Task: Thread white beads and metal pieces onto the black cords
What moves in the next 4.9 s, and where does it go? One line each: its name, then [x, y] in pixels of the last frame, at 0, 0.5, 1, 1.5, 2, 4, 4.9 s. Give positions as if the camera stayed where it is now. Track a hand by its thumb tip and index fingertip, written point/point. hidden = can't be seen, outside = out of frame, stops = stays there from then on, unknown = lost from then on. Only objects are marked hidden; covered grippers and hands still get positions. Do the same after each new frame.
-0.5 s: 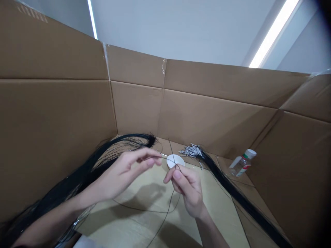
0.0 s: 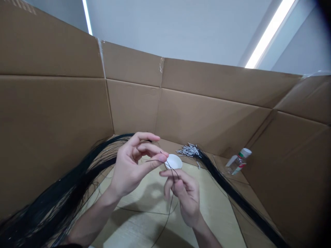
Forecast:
single thin black cord: [173, 189] [172, 186] [170, 180] [165, 180] [167, 176] [217, 223] [218, 208]
left hand: [166, 155]/[158, 141] [164, 152]/[156, 138] [159, 148]/[150, 138] [154, 149]/[146, 140] [164, 153]/[156, 145] outside [180, 161]/[178, 160]
right hand: [175, 179]/[160, 176] [197, 171]/[189, 175] [183, 181]/[179, 178] [173, 178]/[169, 173] [168, 155]/[163, 161] [209, 172]/[204, 176] [213, 175]/[210, 180]

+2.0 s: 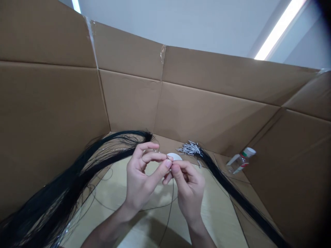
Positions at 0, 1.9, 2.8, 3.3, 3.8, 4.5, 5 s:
single thin black cord: [173, 189] outside [233, 229] [240, 234] [233, 238] [231, 244] [232, 247]
small white bead: hidden hidden hidden hidden [201, 182] [204, 188] [203, 188]
left hand: [168, 160]/[158, 150] outside [181, 161]/[179, 160] [183, 161]/[180, 160] [201, 182]/[198, 163] [209, 192]/[200, 160] [207, 191]/[196, 158]
right hand: [173, 164]/[168, 170] [224, 185]/[215, 188] [226, 187]/[223, 193] [224, 189]/[224, 194] [218, 194]/[218, 198] [214, 197]/[216, 203] [214, 197]/[216, 203]

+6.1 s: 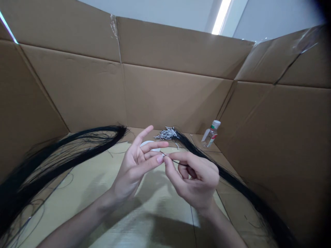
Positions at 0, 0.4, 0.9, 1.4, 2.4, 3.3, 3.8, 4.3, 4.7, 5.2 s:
single thin black cord: [191, 207] [184, 202] [186, 204] [185, 204] [182, 198] [177, 190] [177, 190] [186, 196] [179, 192] [186, 192]
small white bead: [163, 156] [163, 157] [164, 158] [164, 158] [165, 157] [162, 152] [165, 150] [168, 148] [174, 146] [184, 142]
left hand: [166, 156]/[152, 127] [164, 154]/[157, 132] [165, 158]/[159, 135] [164, 157]/[158, 135] [165, 156]/[158, 135] [161, 151]/[152, 128] [161, 147]/[143, 136] [152, 139]/[135, 129] [156, 142]/[136, 121] [157, 140]/[154, 141]
right hand: [169, 159]/[167, 162] [168, 158]/[166, 162] [175, 158]/[172, 162] [175, 158]/[173, 162] [174, 158]/[172, 164] [165, 154]/[165, 158] [159, 153]/[157, 156] [162, 149]/[163, 151] [165, 144]/[162, 146] [175, 140]/[174, 145]

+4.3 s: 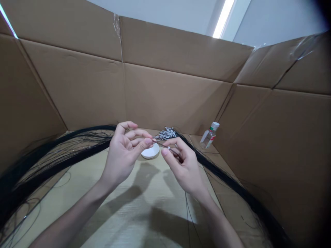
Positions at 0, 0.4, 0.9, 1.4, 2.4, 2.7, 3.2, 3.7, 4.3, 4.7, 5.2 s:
single thin black cord: [186, 195] [180, 192] [186, 191] [196, 192] [193, 204] [193, 204] [193, 204] [191, 206] [191, 208] [193, 208] [192, 204]
small white bead: [169, 148] [176, 146] [186, 142] [191, 144] [196, 158] [195, 158] [195, 158] [193, 157] [191, 159] [190, 159] [191, 162]
left hand: [153, 138]/[136, 128] [157, 141]/[137, 120] [156, 140]/[153, 141] unknown
right hand: [163, 148]/[164, 151] [167, 144]/[163, 146] [177, 140]/[175, 145] [181, 143]/[181, 146] [181, 157]/[183, 160] [179, 156]/[182, 160] [179, 157]/[183, 160] [179, 155]/[181, 157] [176, 157]/[180, 159] [176, 157]/[179, 159] [179, 152]/[176, 154]

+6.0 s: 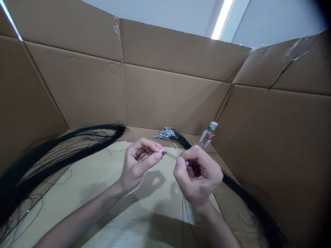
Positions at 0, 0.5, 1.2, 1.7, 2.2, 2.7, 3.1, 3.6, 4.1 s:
single thin black cord: [184, 200] [185, 200] [185, 200] [187, 198] [186, 197] [186, 195] [180, 190] [176, 190] [170, 188]
small white bead: [187, 163] [186, 163] [183, 163] [182, 158] [181, 161] hidden hidden hidden hidden
left hand: [162, 154]/[158, 153] [161, 153]/[158, 152] [159, 153]/[157, 153] [159, 150]/[164, 150] [162, 155]/[164, 147] [164, 154]/[162, 145] [156, 149]/[152, 128] [154, 151]/[151, 129] [148, 142]/[137, 129]
right hand: [178, 159]/[181, 168] [177, 159]/[180, 168] [175, 159]/[179, 168] [173, 155]/[174, 163] [169, 154]/[167, 160] [165, 151]/[165, 156] [165, 148]/[165, 154] [162, 150]/[161, 156] [162, 153]/[160, 159]

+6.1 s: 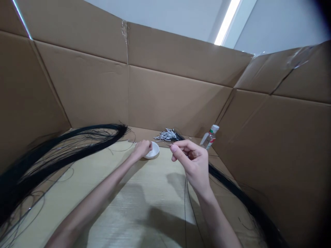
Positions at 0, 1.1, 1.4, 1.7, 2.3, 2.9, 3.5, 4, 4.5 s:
single thin black cord: [186, 189] [193, 203] [194, 205] [194, 207] [196, 209] [194, 202] [196, 204] [193, 203] [186, 195]
small white bead: hidden [172, 156] [172, 158] [173, 158] [172, 156] [171, 156] [171, 154] [171, 153] [168, 150]
left hand: [158, 146]/[154, 147] [175, 159]/[169, 156] [176, 161]/[166, 159] [175, 161]/[168, 158] [174, 158]/[163, 155] [172, 158]/[163, 153] [174, 156]/[163, 152] [172, 154]/[166, 150] [169, 153]/[164, 153]
right hand: [171, 146]/[170, 151] [180, 159]/[180, 166] [179, 161]/[180, 168] [181, 162]/[182, 170] [181, 161]/[179, 168] [178, 160]/[180, 167] [180, 157]/[178, 163] [176, 157]/[175, 164] [179, 151]/[177, 158]

